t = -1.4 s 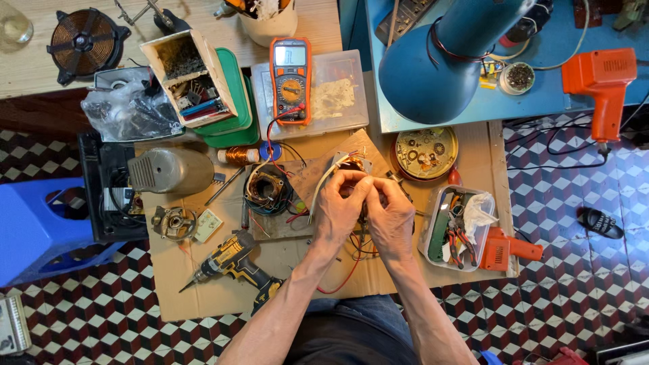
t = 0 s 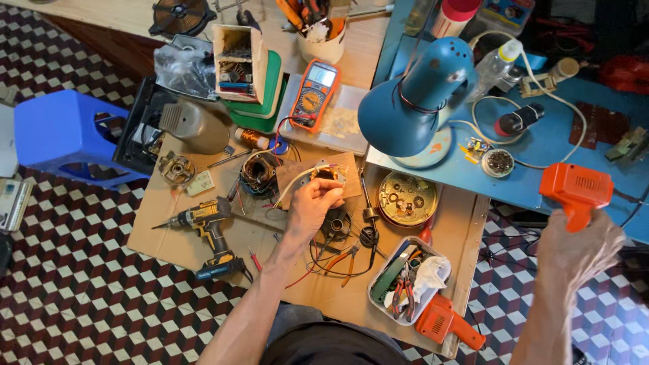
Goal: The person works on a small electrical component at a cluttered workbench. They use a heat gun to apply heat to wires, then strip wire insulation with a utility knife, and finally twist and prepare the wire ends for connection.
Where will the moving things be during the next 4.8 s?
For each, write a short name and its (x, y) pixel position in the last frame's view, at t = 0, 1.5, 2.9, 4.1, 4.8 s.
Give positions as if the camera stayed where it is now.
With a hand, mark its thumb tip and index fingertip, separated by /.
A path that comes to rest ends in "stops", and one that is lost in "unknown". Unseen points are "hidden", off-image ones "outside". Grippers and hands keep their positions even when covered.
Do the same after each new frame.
orange soldering gun: (577, 191) (577, 191) (577, 191) (586, 217) (457, 256)
right hand: (551, 217)/(574, 217) (349, 184)/(349, 192) (360, 190)/(354, 192) (564, 239)/(585, 231) (421, 250)/(425, 247)

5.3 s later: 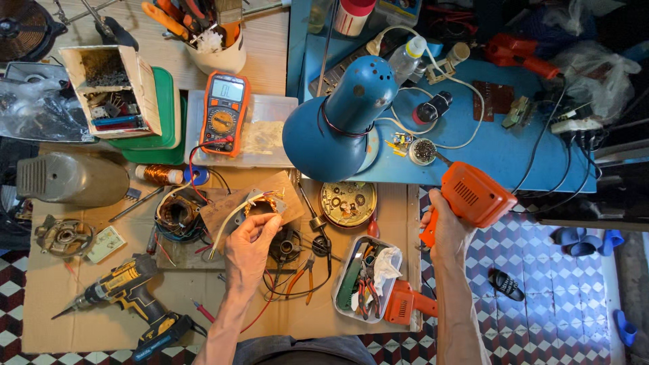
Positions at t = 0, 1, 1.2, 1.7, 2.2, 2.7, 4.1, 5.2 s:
orange soldering gun: (472, 198) (468, 193) (476, 219) (379, 255) (374, 250) stops
right hand: (433, 192)/(440, 195) (436, 192)/(444, 191) (432, 216)/(439, 211) (348, 267)/(351, 271) (344, 264)/(348, 271) (340, 262)/(345, 272) (336, 262)/(340, 250) (338, 263)/(340, 251)

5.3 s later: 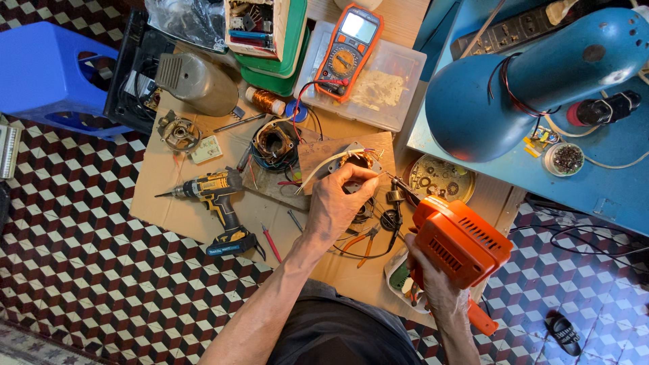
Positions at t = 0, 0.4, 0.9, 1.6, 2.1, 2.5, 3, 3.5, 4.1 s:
orange soldering gun: (458, 242) (459, 242) (460, 243) (460, 243) (463, 246) (495, 264) (508, 287) (500, 284) (487, 265)
left hand: (374, 181)/(374, 179) (375, 182)/(373, 178) (375, 183)/(375, 178) (376, 183)/(377, 177) (372, 180)/(372, 175) (357, 213)/(358, 202) (386, 192)/(365, 184) (383, 193)/(382, 190) (384, 196)/(386, 190)
right hand: (411, 243)/(414, 234) (411, 244)/(416, 234) (410, 244)/(415, 233) (411, 244)/(414, 234) (413, 244)/(418, 232) (443, 251)/(447, 238) (453, 271)/(456, 258) (448, 270)/(453, 255) (436, 257)/(437, 245)

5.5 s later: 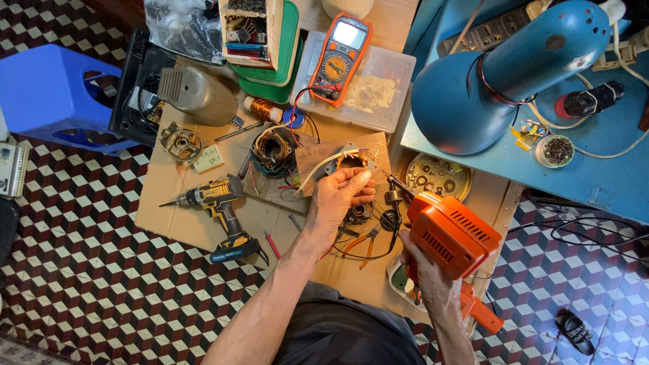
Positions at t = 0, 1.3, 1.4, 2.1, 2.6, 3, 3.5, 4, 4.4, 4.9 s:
left hand: (364, 174)/(370, 175) (366, 174)/(370, 173) (366, 174)/(369, 173) (369, 176)/(370, 175) (370, 177)/(370, 172) (371, 177)/(370, 168) (373, 179)/(373, 160) (372, 178)/(373, 160) (372, 178)/(375, 161) (376, 178)/(380, 160)

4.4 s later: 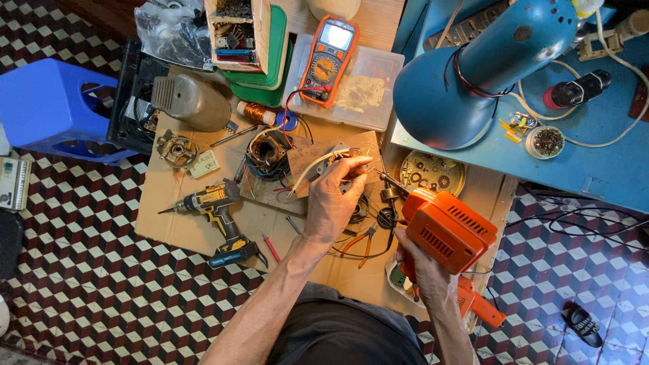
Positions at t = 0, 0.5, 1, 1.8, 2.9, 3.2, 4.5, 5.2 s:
orange soldering gun: (447, 232) (446, 231) (447, 232) (446, 233) (440, 225) (444, 227) (478, 252) (459, 237)
left hand: (365, 176)/(366, 158) (368, 175)/(371, 158) (360, 169)/(358, 153) (362, 172)/(362, 155) (363, 177)/(362, 162) (362, 180)/(361, 164) (378, 188)/(375, 185) (370, 181)/(373, 176)
right hand: (400, 234)/(403, 233) (399, 232)/(403, 232) (400, 236)/(403, 229) (400, 235)/(402, 229) (396, 229)/(400, 223) (398, 231)/(402, 220) (427, 248)/(430, 236) (411, 238)/(415, 225)

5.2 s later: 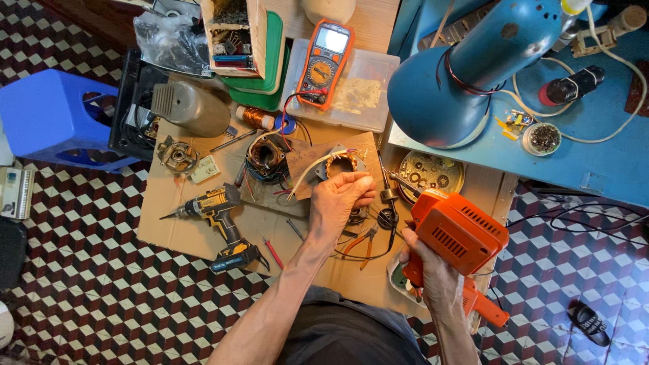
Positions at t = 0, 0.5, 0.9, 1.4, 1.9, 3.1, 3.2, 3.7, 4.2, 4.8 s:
orange soldering gun: (456, 233) (444, 226) stops
left hand: (366, 180)/(369, 175) (361, 171)/(362, 167) (361, 171)/(362, 168) (361, 172)/(362, 167) (362, 172)/(363, 167) (366, 171)/(361, 159) (366, 171)/(360, 159) (366, 170)/(361, 159) (362, 169)/(358, 158) (361, 167)/(357, 156)
right hand: (409, 236)/(412, 223) (396, 229)/(400, 219) (399, 229)/(404, 220) (398, 230)/(400, 226) (398, 227)/(401, 221) stops

